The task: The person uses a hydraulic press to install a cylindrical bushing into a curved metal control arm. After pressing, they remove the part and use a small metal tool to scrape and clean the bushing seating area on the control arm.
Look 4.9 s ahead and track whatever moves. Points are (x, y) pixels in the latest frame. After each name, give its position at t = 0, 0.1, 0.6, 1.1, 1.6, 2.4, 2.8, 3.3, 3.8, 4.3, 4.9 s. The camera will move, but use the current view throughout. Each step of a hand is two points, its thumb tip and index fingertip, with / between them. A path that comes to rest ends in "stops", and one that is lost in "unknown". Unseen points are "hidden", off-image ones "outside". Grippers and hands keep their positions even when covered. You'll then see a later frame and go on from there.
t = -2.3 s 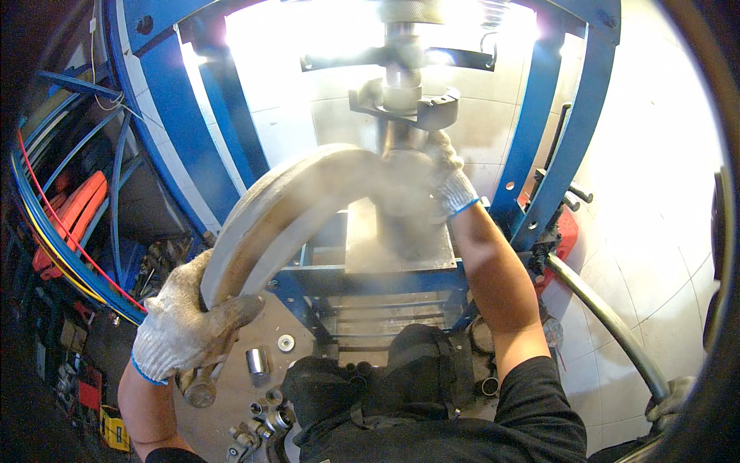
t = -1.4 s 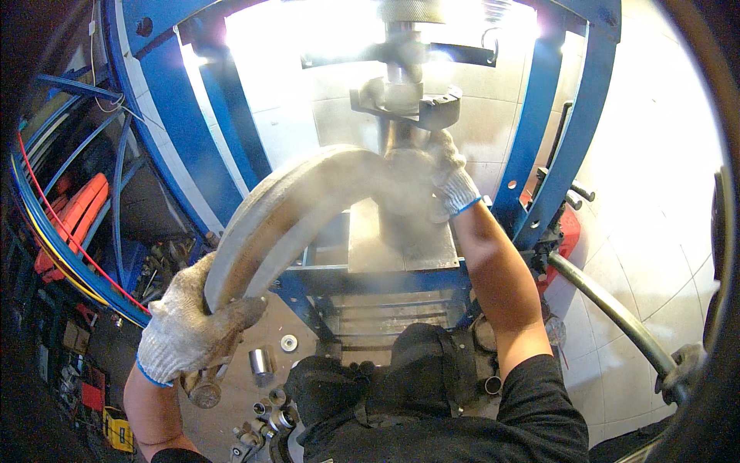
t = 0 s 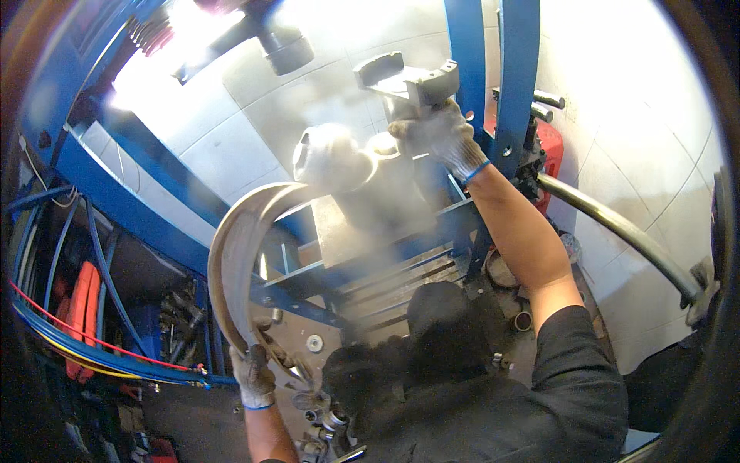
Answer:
curved metal control arm: (235, 249) (241, 254) (260, 262) (241, 268) (223, 294) (244, 310) (237, 317) (216, 338) (205, 353) (197, 355) (203, 341)
steel press sleeve with notched top plate: (410, 93) (424, 106) (405, 182) (370, 186) (428, 197) stops
cylindrical metal bushing: (385, 148) (385, 148) (401, 137) (415, 126) (428, 117) (369, 163) (338, 194) (310, 200) (297, 190) (293, 177) (317, 154)
left hand: (258, 342)/(253, 321) (265, 346)/(270, 322) (285, 350)/(300, 321) (272, 368)/(295, 330) (270, 396)/(288, 353) (275, 410)/(293, 375) (261, 415)/(286, 383) (256, 436)/(274, 399) (254, 443)/(269, 413) (253, 456)/(266, 416) (259, 448)/(275, 417)
right hand: (393, 129)/(401, 110) (403, 143)/(411, 116) (411, 208)/(418, 168) (426, 204)/(417, 157) (412, 140)/(418, 108) (361, 202)/(417, 73) (322, 239)/(340, 131) (307, 268)/(335, 108) (280, 257)/(309, 114) (280, 246)/(314, 110) (297, 216)/(338, 86)

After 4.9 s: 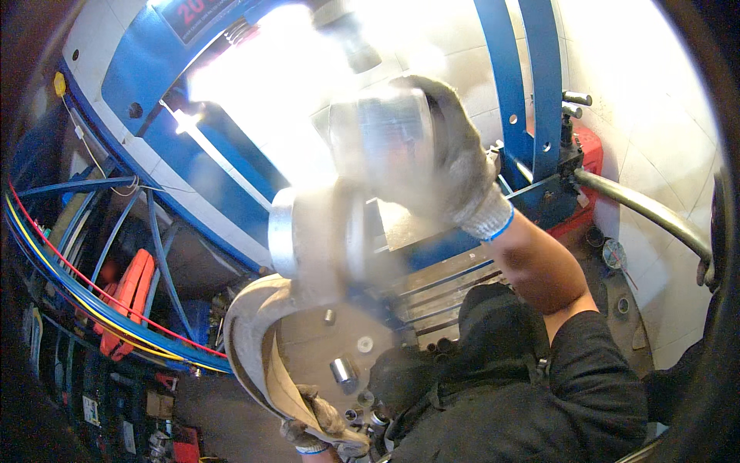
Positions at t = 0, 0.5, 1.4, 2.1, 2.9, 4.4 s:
curved metal control arm: (254, 317) (283, 245) (277, 226) (285, 205) (291, 204) (292, 200)
steel press sleeve with notched top plate: (464, 170) (464, 170) (464, 170) (489, 138) (432, 87) (380, 99)
cylindrical metal bushing: (383, 137) (484, 91) hidden hidden hidden hidden
left hand: (289, 425)/(312, 397) (292, 351)/(286, 328) (274, 327)/(268, 308) (278, 295)/(255, 272) (289, 278)/(271, 261) (282, 282)/(260, 260)
right hand: (365, 184)/(398, 89) (478, 111)/(486, 70) (475, 184)/(463, 134) (473, 173)/(468, 135) (424, 109)/(425, 94) (376, 127)/(382, 124)

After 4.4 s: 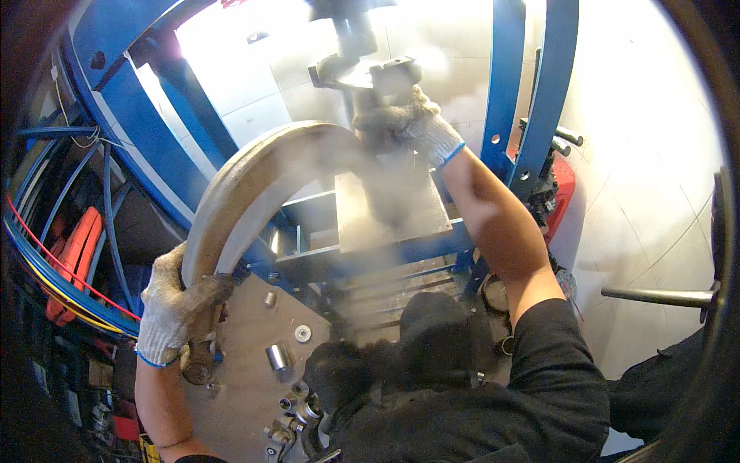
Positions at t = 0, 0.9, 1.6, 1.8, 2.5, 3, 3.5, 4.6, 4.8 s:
left hand: (227, 277)/(205, 247) (221, 277)/(206, 248) (226, 272)/(201, 246) (217, 270)/(190, 242) (213, 272)/(182, 243) (223, 277)/(196, 244) stops
right hand: (354, 119)/(359, 117) (366, 151)/(389, 104) (372, 152)/(383, 109) (377, 155)/(382, 113) (377, 156)/(374, 119) (375, 155)/(379, 122) (375, 155)/(379, 122) (368, 158)/(375, 120) (369, 157)/(376, 118)

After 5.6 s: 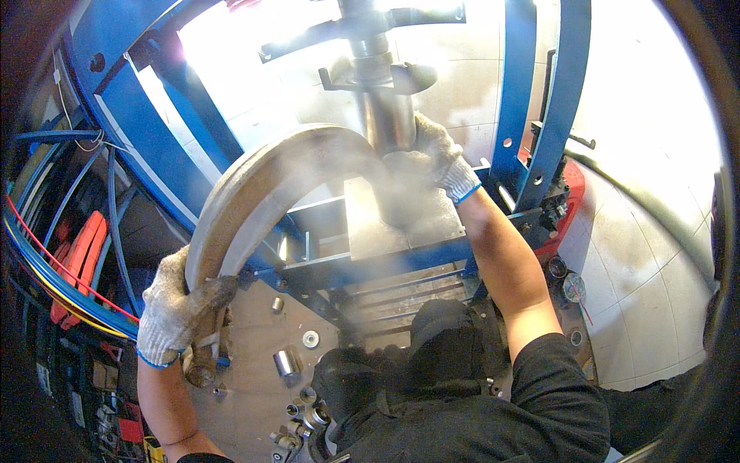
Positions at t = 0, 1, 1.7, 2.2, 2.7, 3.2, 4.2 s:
left hand: (230, 282)/(197, 248) (218, 278)/(191, 252) (205, 284)/(185, 255) stops
right hand: (383, 161)/(386, 122) (431, 160)/(439, 123) (453, 175)/(454, 173) stops

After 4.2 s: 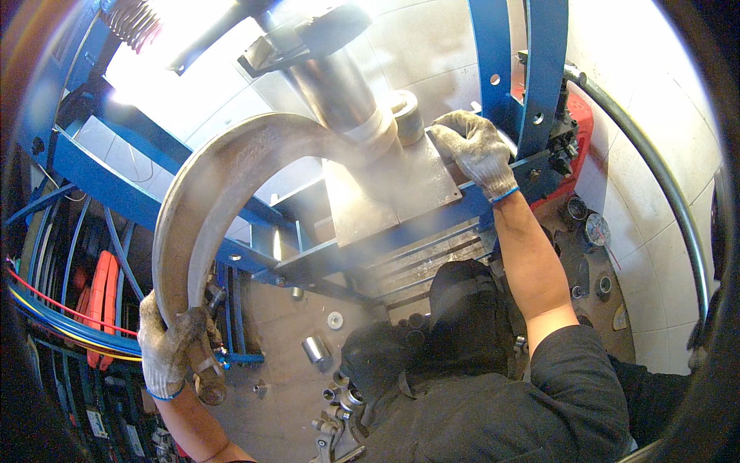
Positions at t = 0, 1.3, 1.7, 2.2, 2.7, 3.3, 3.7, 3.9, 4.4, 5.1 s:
curved metal control arm: (209, 186) (207, 188) (208, 189) (209, 199) (211, 197) (208, 201) (209, 204) (208, 207) stops
left hand: (192, 308)/(169, 281) (193, 310)/(174, 282) (197, 304)/(176, 279) (203, 305)/(180, 284) (203, 304)/(179, 283) (210, 308)/(177, 280) (211, 305)/(182, 279) (212, 307)/(190, 278) (212, 310)/(194, 279) (211, 309)/(197, 278)
right hand: (438, 131)/(436, 128) (437, 122)/(439, 107) (390, 89)/(389, 63) (336, 110)/(331, 88) (316, 111)/(327, 68) (316, 112)/(321, 75) (316, 107)/(325, 72) (315, 104)/(321, 71) (312, 105)/(319, 66) (314, 100)/(320, 63)

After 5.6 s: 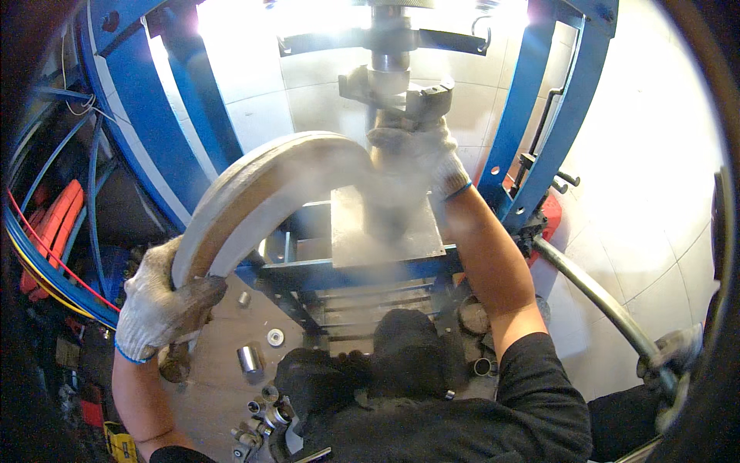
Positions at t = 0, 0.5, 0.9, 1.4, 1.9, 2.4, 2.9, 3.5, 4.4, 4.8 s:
curved metal control arm: (250, 189) (246, 196) (240, 195) (253, 194) (260, 209) (231, 230) (202, 268) (234, 281) (209, 319) (204, 335)
steel press sleeve with notched top plate: (395, 108) (413, 102) (450, 131) (450, 188) (439, 197) (435, 198) (435, 198) hidden hidden hidden
cylindrical metal bushing: hidden hidden hidden hidden hidden hidden (467, 124) (512, 180) (440, 221) (403, 246)
left hand: (215, 285)/(193, 245) (211, 292)/(176, 246) (203, 295)/(172, 248) (229, 292)/(209, 260) (241, 312)/(229, 291) (252, 356)/(268, 315) (237, 385)/(258, 353) (242, 377)/(268, 348) (222, 403)/(257, 375) (225, 396)/(256, 375)
right hand: (376, 140)/(382, 114) (385, 122)/(392, 105) (426, 163)/(427, 143) (426, 213)/(436, 198) (420, 219)/(435, 200) (434, 182)/(433, 148) (445, 135)/(461, 101) (462, 214)/(551, 140) (375, 269)/(521, 153) (355, 314)/(471, 168)

